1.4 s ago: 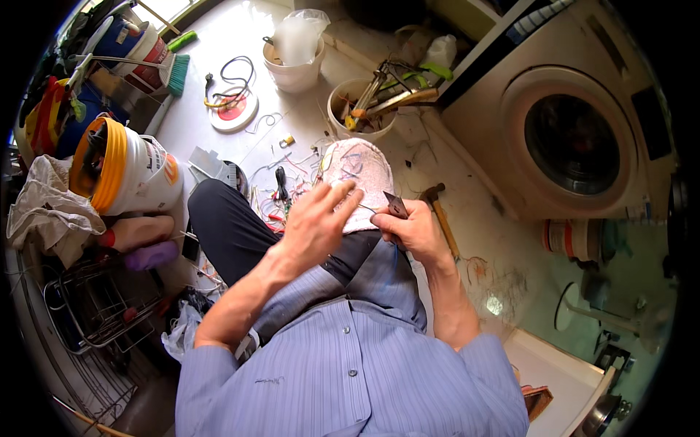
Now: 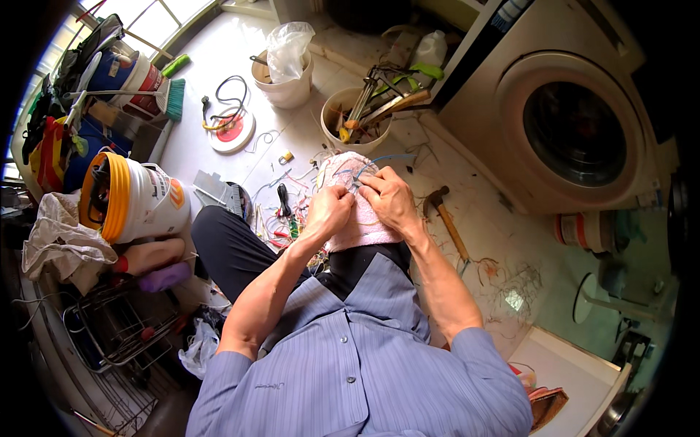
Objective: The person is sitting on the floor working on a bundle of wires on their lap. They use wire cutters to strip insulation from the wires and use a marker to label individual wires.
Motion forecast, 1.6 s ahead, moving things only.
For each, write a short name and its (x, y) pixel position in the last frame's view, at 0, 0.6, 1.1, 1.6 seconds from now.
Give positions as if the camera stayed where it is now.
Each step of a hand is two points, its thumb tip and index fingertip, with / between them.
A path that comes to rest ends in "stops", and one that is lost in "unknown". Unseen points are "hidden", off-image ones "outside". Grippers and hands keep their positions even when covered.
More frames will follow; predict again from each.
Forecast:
thin blue wire: (370, 166) (357, 188) (350, 198) (329, 229)
left hand: (349, 196)/(349, 200) (342, 215)/(343, 221) (336, 229)/(338, 234) (292, 278)/(293, 286)

